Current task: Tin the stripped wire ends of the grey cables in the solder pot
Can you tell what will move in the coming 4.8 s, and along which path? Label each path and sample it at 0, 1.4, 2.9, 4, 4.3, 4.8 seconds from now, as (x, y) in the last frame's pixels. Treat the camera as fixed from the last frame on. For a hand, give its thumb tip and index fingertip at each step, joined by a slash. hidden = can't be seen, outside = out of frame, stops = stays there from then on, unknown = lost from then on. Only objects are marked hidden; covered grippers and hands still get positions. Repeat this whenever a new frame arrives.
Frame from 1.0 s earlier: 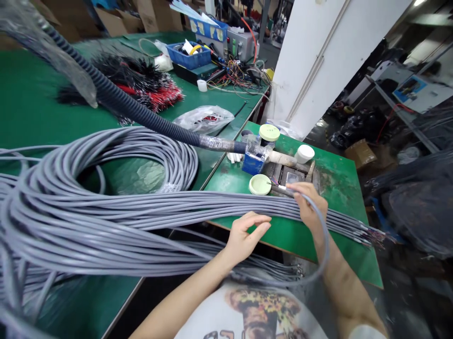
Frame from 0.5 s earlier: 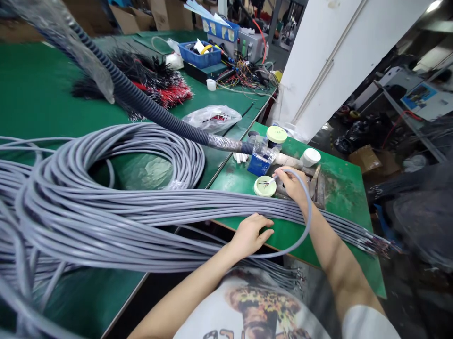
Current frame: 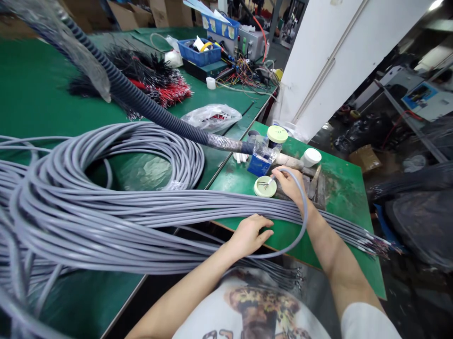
grey cable with stripped wire ends: (306, 207) (322, 208) (295, 252) (291, 247) stops
left hand: (273, 233)/(275, 227) (272, 230)/(275, 224) (292, 244)/(292, 251) (283, 236)/(280, 235) (286, 237)/(282, 232) (283, 233)/(280, 234)
right hand: (274, 170)/(272, 174) (315, 171)/(311, 173) (293, 257)/(290, 252) (290, 250)/(285, 249) (288, 250)/(284, 252) (285, 251)/(283, 250)

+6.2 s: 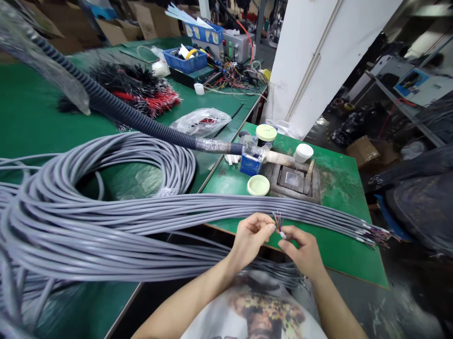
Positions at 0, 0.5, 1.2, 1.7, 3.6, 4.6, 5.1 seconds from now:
grey cable with stripped wire ends: (285, 236) (286, 220) (294, 215) (303, 212) hidden hidden hidden
grey cable with stripped wire ends: hidden hidden hidden hidden hidden (315, 239) (297, 242)
left hand: (275, 225)/(273, 227) (272, 223)/(270, 226) (270, 225)/(272, 224) (269, 225)/(272, 223) (285, 226)/(288, 223) (298, 238)/(296, 235) (288, 235)/(289, 232)
right hand: (280, 240)/(278, 237) (278, 223)/(276, 227) (263, 182)/(266, 188) (274, 178)/(278, 183) unknown

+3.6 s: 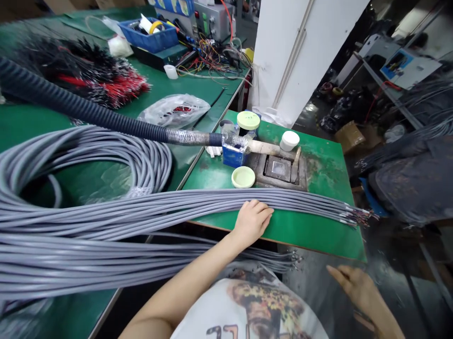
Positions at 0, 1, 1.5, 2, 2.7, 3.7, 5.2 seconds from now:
grey cable with stripped wire ends: hidden (300, 227) (281, 232) (280, 228) (273, 225) (268, 228) (272, 219)
left hand: (271, 217)/(274, 213) (283, 227)/(281, 224) (271, 227)/(273, 223) (276, 224)/(273, 226) (263, 208)/(262, 213) (262, 217)/(261, 217) (263, 214)/(259, 215)

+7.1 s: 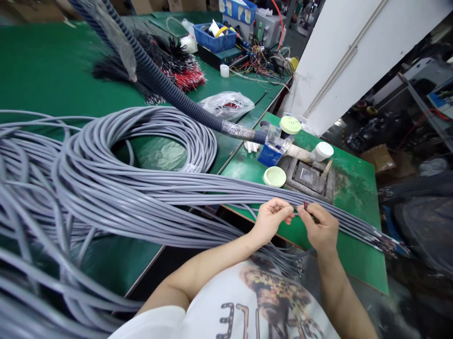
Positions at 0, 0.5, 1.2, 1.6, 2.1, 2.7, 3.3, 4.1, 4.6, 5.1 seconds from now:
grey cable with stripped wire ends: (306, 209) (312, 228) (308, 223) (323, 223) (322, 224) (318, 225) (308, 225) stops
left hand: (294, 209)/(290, 211) (282, 220)/(283, 222) stops
right hand: (300, 209)/(300, 219) (285, 174)/(288, 181) (280, 172)/(282, 177) (315, 173)/(316, 179) (314, 176)/(315, 180) (302, 172)/(304, 179) (281, 173)/(283, 179) (281, 174)/(282, 180) (278, 175)/(280, 180) (285, 172)/(286, 176)

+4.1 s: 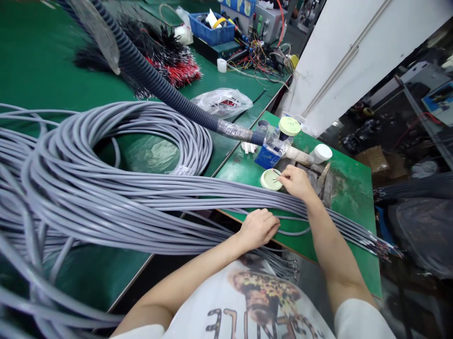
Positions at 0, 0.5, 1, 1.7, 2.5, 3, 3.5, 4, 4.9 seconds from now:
grey cable with stripped wire ends: (306, 231) (304, 231) (306, 230) (317, 231) (327, 246) (324, 256) (303, 225) (311, 227) (297, 234)
left hand: (279, 225)/(277, 225) (279, 225)/(277, 226) (279, 225)/(277, 226) (278, 226)/(278, 226) (285, 223)/(285, 224) (301, 209)/(300, 208) (295, 209)/(301, 214) (304, 223)/(307, 225) (287, 209)/(293, 212)
right hand: (279, 177)/(280, 183) (276, 178)/(278, 183) (283, 175)/(284, 179) (314, 179)/(314, 184) (316, 191)/(319, 202) (302, 207)/(306, 220) (300, 225)/(292, 225) (304, 216)/(304, 213) (297, 229)/(289, 220)

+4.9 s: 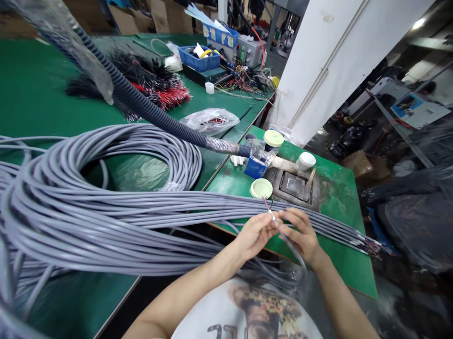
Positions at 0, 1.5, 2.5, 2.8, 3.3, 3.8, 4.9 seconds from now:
grey cable with stripped wire ends: (285, 238) (300, 202) (321, 202) (320, 201) (334, 208) (282, 239) (293, 244)
left hand: (273, 214)/(279, 217) (261, 230)/(266, 225) (260, 230)/(266, 225) (260, 229)/(266, 225) (261, 229)/(266, 225) (279, 224)/(283, 237) (288, 238)/(288, 238)
right hand: (285, 234)/(276, 226) (267, 173)/(266, 178) (314, 178)/(312, 179) (312, 177)/(310, 179) (318, 184)/(311, 183) (291, 259)/(277, 254) (292, 247)/(291, 261)

